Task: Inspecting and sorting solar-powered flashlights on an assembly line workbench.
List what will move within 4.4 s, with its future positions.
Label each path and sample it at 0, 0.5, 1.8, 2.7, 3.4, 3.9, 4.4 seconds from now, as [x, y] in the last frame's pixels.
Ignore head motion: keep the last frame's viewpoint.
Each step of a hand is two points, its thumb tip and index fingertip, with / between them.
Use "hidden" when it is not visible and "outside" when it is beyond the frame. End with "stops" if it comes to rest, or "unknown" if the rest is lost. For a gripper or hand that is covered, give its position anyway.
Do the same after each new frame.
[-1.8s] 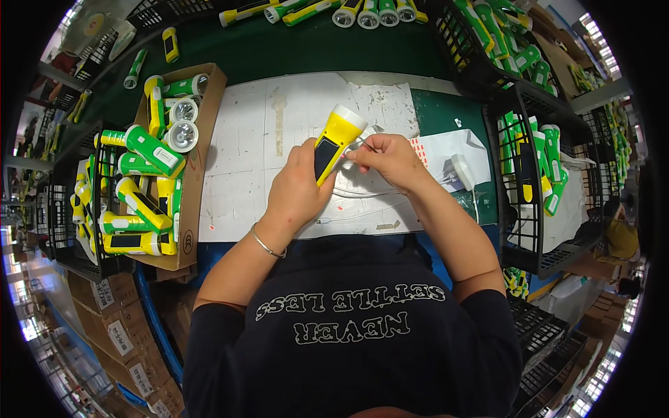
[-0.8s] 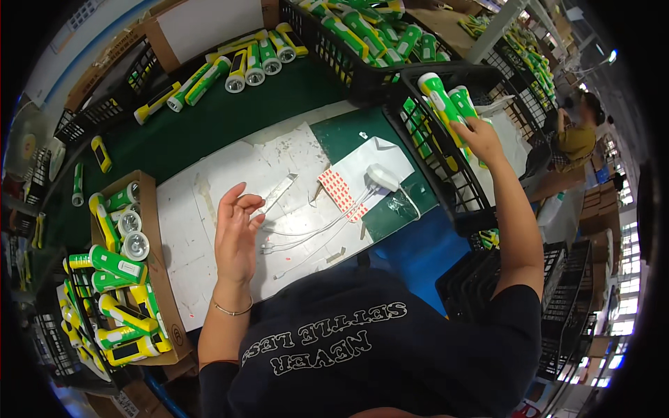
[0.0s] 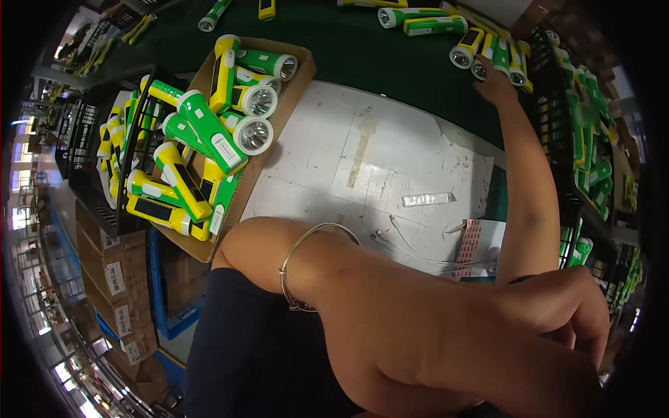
green and yellow solar flashlight: [485, 55] [513, 101] [399, 218] [406, 231] [400, 234] [386, 214] [408, 205]
white multi-head charging cable: [423, 256] [423, 256] [423, 256] [423, 256] [423, 256] [399, 244] [418, 256]
left hand: outside outside [403, 180]/[412, 194] [414, 199]/[421, 194] [346, 239]/[354, 212] [381, 239]/[382, 206] [392, 231]/[390, 191]
right hand: [479, 84]/[479, 55] [505, 110]/[520, 85] [436, 240]/[429, 238] [397, 240]/[423, 255] [435, 258]/[447, 206] [396, 218]/[404, 209] [421, 218]/[420, 217]

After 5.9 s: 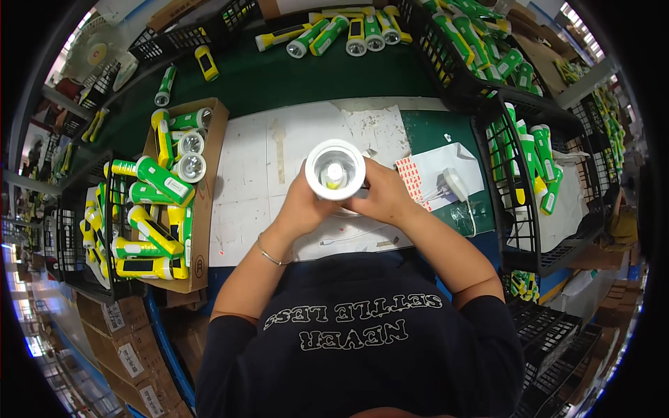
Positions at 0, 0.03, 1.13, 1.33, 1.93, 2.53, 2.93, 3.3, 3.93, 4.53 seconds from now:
green and yellow solar flashlight: [336, 173] [337, 178] [338, 156] [337, 152] [529, 149] hidden hidden hidden hidden hidden
green and yellow solar flashlight: [356, 36] [356, 36] [356, 36] [356, 36] [356, 36] [361, 33] [341, 88] [321, 172] [324, 176] [310, 171]
left hand: [340, 193]/[329, 155] [344, 198]/[336, 158] [358, 196]/[345, 157] [354, 191]/[342, 151] [346, 181]/[341, 145] [310, 170]/[301, 146] [328, 140]/[307, 103] [317, 150]/[334, 153] [320, 151]/[331, 153] [292, 147]/[312, 145]
right hand: [340, 200]/[341, 157] [342, 199]/[342, 156] [347, 208]/[349, 170] [353, 205]/[358, 182] [527, 168]/[539, 176] [358, 71]/[352, 47] [353, 80]/[348, 56] [342, 142]/[342, 121] [354, 187]/[360, 184] [324, 229]/[347, 222]

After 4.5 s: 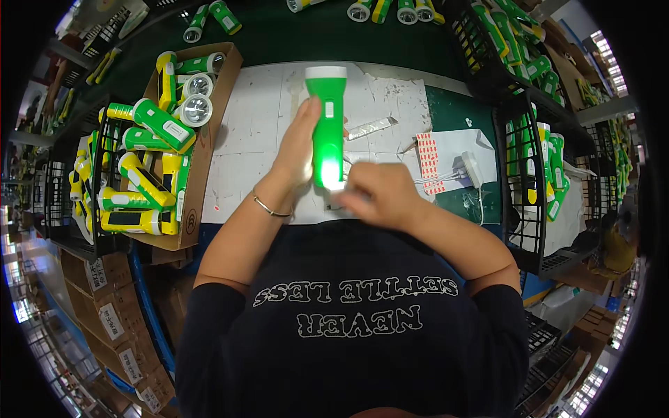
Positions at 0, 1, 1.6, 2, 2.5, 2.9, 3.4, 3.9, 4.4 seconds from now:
green and yellow solar flashlight: [328, 130] [334, 150] [336, 134] [355, 128] [354, 128] [362, 128] [362, 132] [356, 132] [519, 110]
white multi-head charging cable: [379, 179] [379, 179] [371, 177] [381, 181] [378, 182] [380, 186] [383, 185] [381, 184] [396, 179]
left hand: [313, 101]/[332, 104] [307, 187]/[307, 160] [342, 151]/[328, 128] [348, 151]/[339, 128] [354, 154]/[335, 121] [358, 154]/[343, 121] [358, 157]/[341, 125] [352, 153]/[335, 127] [337, 118]/[350, 90]
right hand: [336, 193]/[362, 188] [374, 163]/[366, 114] [366, 144]/[364, 140] [373, 144]/[371, 147] [368, 137]/[369, 142] [374, 140]/[374, 144] [370, 141]/[370, 145] [366, 141]/[369, 147] [449, 167]/[473, 136]

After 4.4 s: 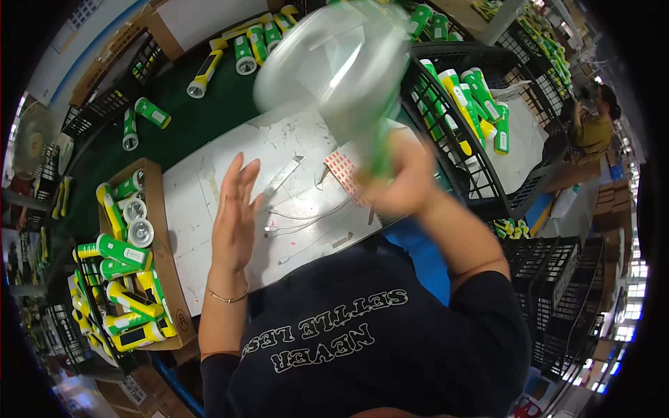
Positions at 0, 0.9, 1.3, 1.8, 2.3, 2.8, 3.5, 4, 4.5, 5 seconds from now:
green and yellow solar flashlight: [258, 44] [258, 44] [257, 76] [258, 198] [261, 209] [274, 209] [287, 230] [290, 220] [286, 228] [289, 221]
left hand: [229, 198]/[239, 160] [240, 188]/[241, 172] [234, 166]/[238, 156] [239, 171]/[261, 166] [244, 180]/[268, 177] [256, 182]/[282, 175] [276, 169]/[285, 162] [282, 193]/[299, 186] [276, 167]/[283, 167] [276, 183]/[296, 181]
right hand: [347, 184]/[357, 141] [275, 77]/[266, 55] [267, 109]/[259, 90] [297, 235]/[274, 192] [312, 226]/[300, 192] [290, 242]/[290, 236] [290, 267]/[299, 274] [291, 256]/[295, 261] [288, 265]/[299, 271] [291, 260]/[301, 272]

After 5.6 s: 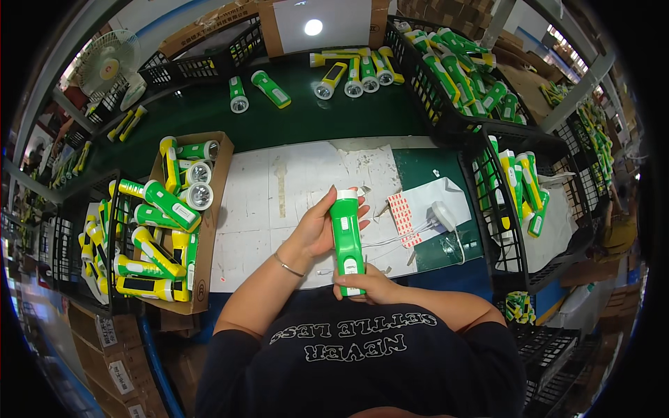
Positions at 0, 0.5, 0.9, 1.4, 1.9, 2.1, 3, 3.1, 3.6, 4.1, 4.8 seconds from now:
green and yellow solar flashlight: [347, 243] [334, 224] [333, 228] [328, 222] [336, 221] [327, 222] [342, 224] [344, 224] [336, 220] [330, 222] [329, 221]
left hand: [333, 191]/[357, 195] [333, 204]/[338, 202] [329, 203]/[338, 201] [336, 207]/[334, 198] [318, 246]/[317, 218] [293, 253]/[291, 227] [333, 252]/[326, 225] [331, 250]/[325, 223] [337, 209]/[344, 203] [326, 200]/[341, 210] [292, 245]/[292, 223]
right hand: [337, 279]/[336, 285] [362, 239]/[357, 249] [350, 254]/[356, 250] [334, 239]/[363, 242] [361, 229]/[352, 191] [367, 228]/[357, 188] [350, 197]/[350, 196] [349, 191]/[349, 197] [378, 171]/[361, 183] [374, 191]/[360, 203] [366, 227]/[356, 193]

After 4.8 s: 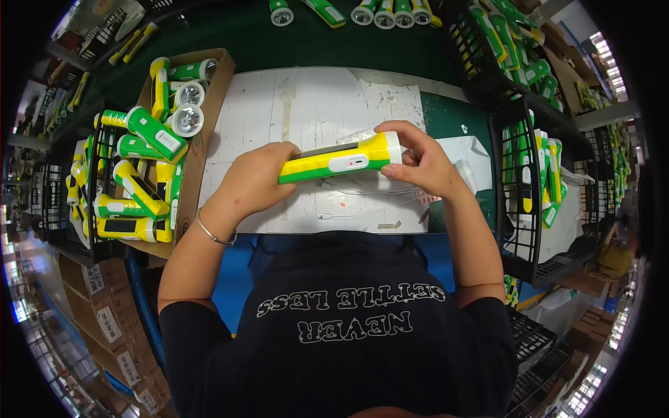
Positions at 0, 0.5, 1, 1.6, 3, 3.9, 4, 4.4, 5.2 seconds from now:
green and yellow solar flashlight: [341, 160] [319, 157] [334, 156] [341, 149] [343, 144] [353, 170] [353, 179] [340, 173] [355, 157]
white multi-head charging cable: [376, 192] [358, 194] [375, 194] [374, 195] [391, 192] stops
left hand: [292, 183]/[296, 157] [335, 176]/[318, 139] [347, 175]/[331, 134] [345, 172]/[330, 131] [337, 171]/[329, 128] [355, 202]/[347, 174] [363, 199]/[360, 173] [333, 148]/[361, 157] [343, 134]/[365, 151]
right hand: [385, 175]/[378, 132] [343, 170]/[348, 163] [360, 159]/[361, 163] [360, 164]/[366, 169] [389, 127]/[388, 117] [366, 129]/[367, 132] [375, 129]/[369, 130] [390, 128]/[379, 120] [347, 208]/[346, 212]

